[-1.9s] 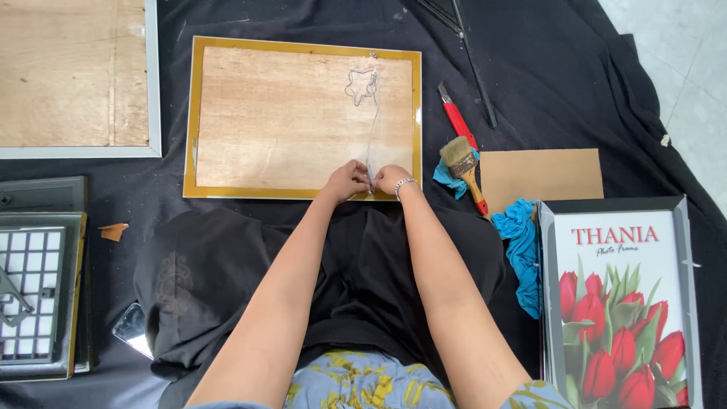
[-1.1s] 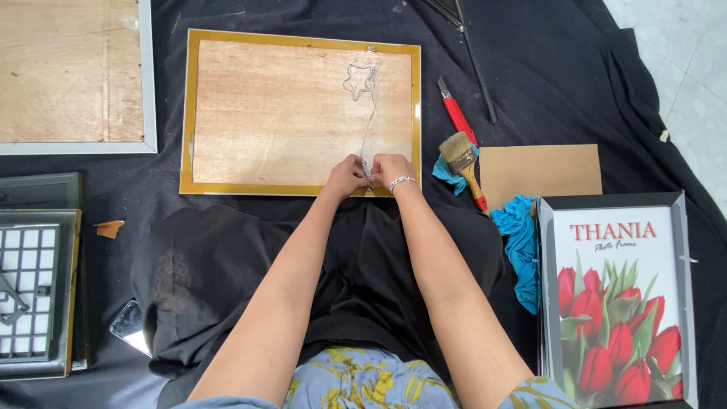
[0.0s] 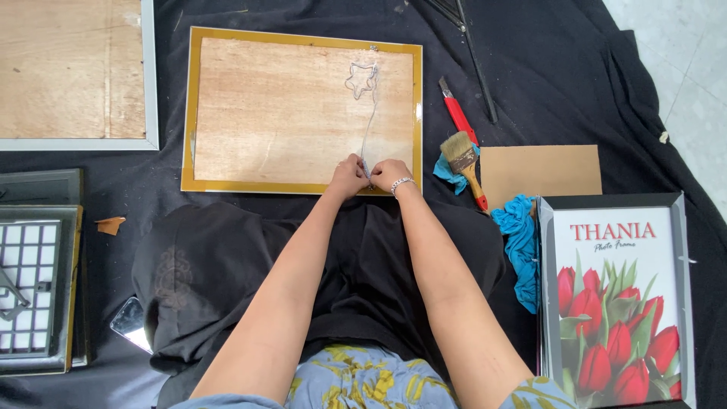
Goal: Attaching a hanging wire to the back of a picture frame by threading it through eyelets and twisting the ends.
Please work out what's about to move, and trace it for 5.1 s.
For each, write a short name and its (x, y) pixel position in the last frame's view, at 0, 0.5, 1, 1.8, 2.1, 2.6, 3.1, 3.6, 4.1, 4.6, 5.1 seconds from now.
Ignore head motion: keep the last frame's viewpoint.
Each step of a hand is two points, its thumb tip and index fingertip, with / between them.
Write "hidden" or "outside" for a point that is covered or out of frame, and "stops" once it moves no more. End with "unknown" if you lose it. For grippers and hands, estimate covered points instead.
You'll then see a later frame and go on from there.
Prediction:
silver hanging wire: (375, 106) (381, 103) (379, 103) (377, 103) (373, 106) (370, 105) (370, 105) (366, 107) (381, 107) (380, 111) (393, 113)
left hand: (366, 183)/(361, 170) (369, 183)/(368, 178) (371, 182)/(367, 180) (369, 177)/(359, 177) (353, 161)/(347, 161) (359, 148)/(356, 145) (360, 145)/(358, 142) (354, 136)/(352, 137) (378, 178)/(376, 172) (380, 178)/(378, 172) (346, 162)/(340, 153)
right hand: (371, 179)/(372, 174) (374, 179)/(376, 178) (372, 180)/(376, 177) (368, 180)/(371, 179) (369, 180)/(369, 180) (368, 178)/(367, 177) (359, 160)/(359, 158) (360, 171)/(360, 169) (373, 153)/(375, 149) (373, 155)/(374, 152) (411, 150)/(414, 148)

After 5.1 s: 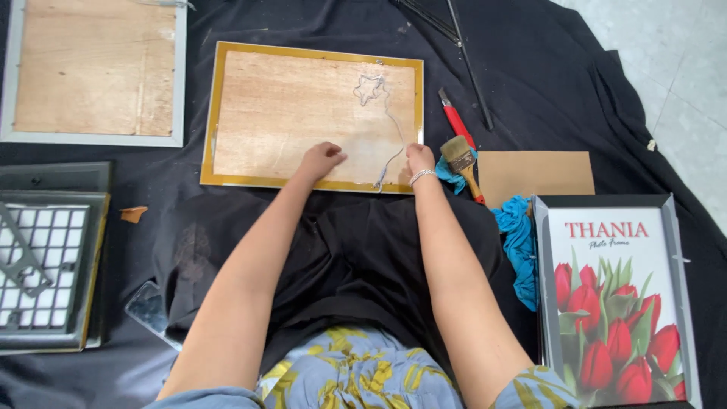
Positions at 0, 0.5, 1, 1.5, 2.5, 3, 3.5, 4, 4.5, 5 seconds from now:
gold-edged picture frame: (316, 119) (316, 119) (316, 119) (306, 101) (308, 129) (298, 132) (297, 135) (350, 130) (369, 103) (337, 91)
silver hanging wire: (389, 114) (388, 81) (386, 125) stops
left hand: (345, 157)/(339, 150) (277, 107)/(276, 108) (333, 86)/(336, 80) (306, 192)/(300, 178) (321, 188)/(311, 195) (306, 173)/(301, 187) (291, 180)/(290, 187) (309, 157)/(303, 162) (306, 102)/(297, 109) (281, 130)/(266, 138)
right hand: (406, 149)/(408, 148) (410, 92)/(410, 96) (421, 52)/(415, 48) (420, 140)/(420, 136) (425, 165)/(425, 171) (418, 168)/(424, 180) (407, 106)/(423, 115) (458, 137)/(479, 144) (456, 156)/(464, 163) (401, 157)/(407, 168)

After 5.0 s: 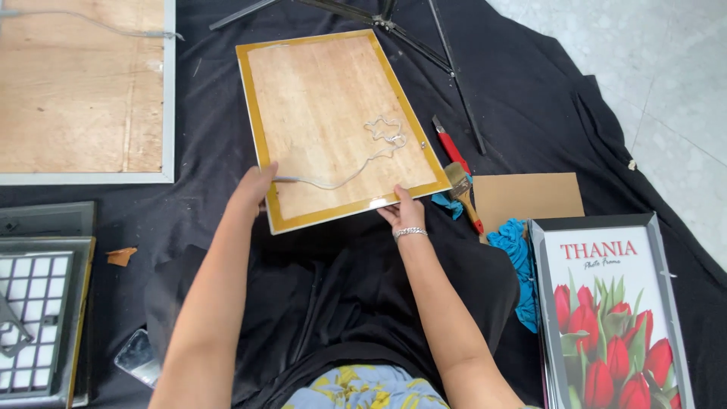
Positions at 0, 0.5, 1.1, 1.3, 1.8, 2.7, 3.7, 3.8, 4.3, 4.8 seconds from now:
gold-edged picture frame: (333, 123) (332, 117) (327, 121) (344, 136) (378, 139) (349, 125) (359, 130) (359, 129) (358, 123) (344, 124)
small blue cloth: (448, 203) (448, 203) (448, 203) (448, 203) (448, 203) (448, 203) (464, 184) (474, 175) (469, 186) (469, 186)
left hand: (280, 161)/(264, 170) (267, 166)/(257, 170) (252, 169)/(242, 170) (264, 164)/(253, 162) (300, 140)/(287, 134) (308, 194)/(281, 188) (316, 201)/(278, 184) (316, 199)/(279, 184) (300, 185)/(275, 178) (269, 190)/(258, 187)
right hand: (397, 182)/(403, 192) (422, 170)/(427, 211) (392, 155)/(400, 165) (403, 180)/(410, 191) (425, 195)/(425, 204) (370, 190)/(374, 193) (468, 191)/(477, 181) (452, 185)/(465, 171) (374, 214)/(376, 209) (394, 202)/(396, 200)

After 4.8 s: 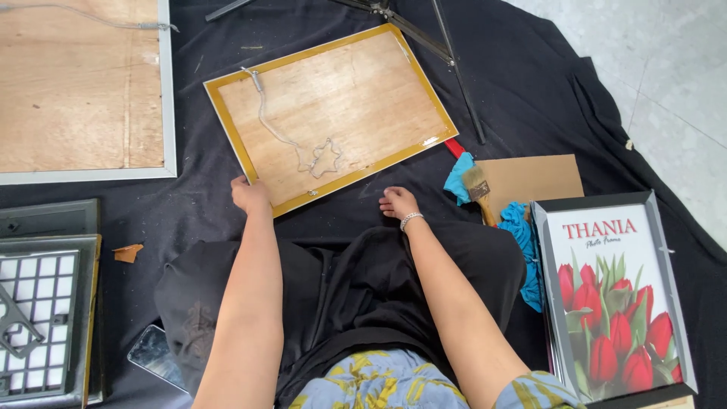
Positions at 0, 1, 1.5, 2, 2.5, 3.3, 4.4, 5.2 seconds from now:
gold-edged picture frame: (333, 111) (326, 84) (318, 88) (334, 95) (340, 111) (350, 110) stops
silver hanging wire: (295, 144) (295, 144) (295, 144) (295, 144) (295, 144) (298, 132) (254, 138) (243, 147)
small blue cloth: (459, 178) (459, 178) (459, 178) (456, 209) (470, 199) stops
red utility knife: (454, 147) (454, 147) (454, 147) (467, 148) (471, 157) stops
left hand: (257, 181)/(245, 178) (259, 153)/(248, 152) (221, 159)/(214, 160) (237, 161)/(225, 160) (260, 187)/(244, 178) (278, 176)/(278, 169) (259, 152)/(260, 151) (333, 176)/(334, 172)
right hand: (385, 191)/(388, 189) (373, 159)/(376, 146) (438, 157)/(450, 137) (464, 160)/(479, 160) (399, 175)/(396, 177) (348, 173)/(343, 171) (376, 167)/(373, 170) (336, 170)/(335, 164)

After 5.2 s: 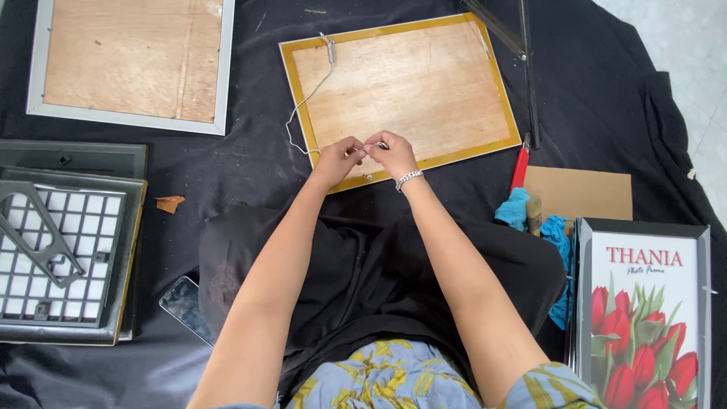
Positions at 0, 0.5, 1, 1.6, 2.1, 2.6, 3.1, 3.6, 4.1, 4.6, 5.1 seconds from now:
left hand: (363, 155)/(365, 151) (337, 164)/(339, 161) (340, 165)/(343, 162) (345, 172)/(344, 167) (345, 174)/(347, 171) (346, 173)/(349, 164) (348, 171)/(347, 169) stops
right hand: (367, 149)/(367, 143) (362, 179)/(359, 168) (359, 177)/(359, 170) (355, 173)/(356, 168) (356, 171)/(355, 167) (355, 170)/(355, 163) (355, 170)/(357, 165) (356, 174)/(356, 170) stops

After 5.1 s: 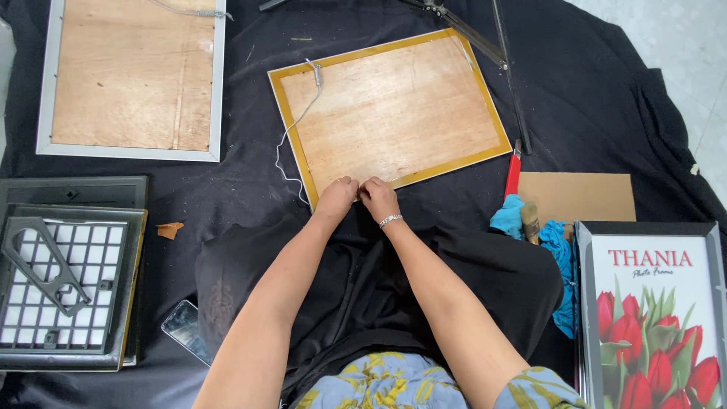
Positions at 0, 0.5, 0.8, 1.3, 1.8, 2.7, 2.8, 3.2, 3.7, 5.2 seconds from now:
silver hanging wire: (277, 161) (277, 161) (278, 161) (282, 163) (283, 159) (306, 169) (305, 170) (305, 173) (305, 169) (309, 168)
left hand: (354, 193)/(351, 190) (352, 191)/(355, 186) (352, 194)/(354, 187) (353, 190)/(353, 187) (352, 192)/(355, 184) (288, 170)/(278, 167) (309, 178)/(298, 178) (309, 190)/(303, 200) (307, 178)/(303, 183) (317, 185)/(307, 198)
right hand: (361, 193)/(361, 189) (356, 194)/(362, 189) (366, 183)/(371, 187) (363, 192)/(363, 187) (364, 184)/(364, 182) (395, 163)/(399, 162) (392, 169)/(396, 154) (358, 190)/(353, 182) (340, 191)/(337, 182) (369, 190)/(368, 174)

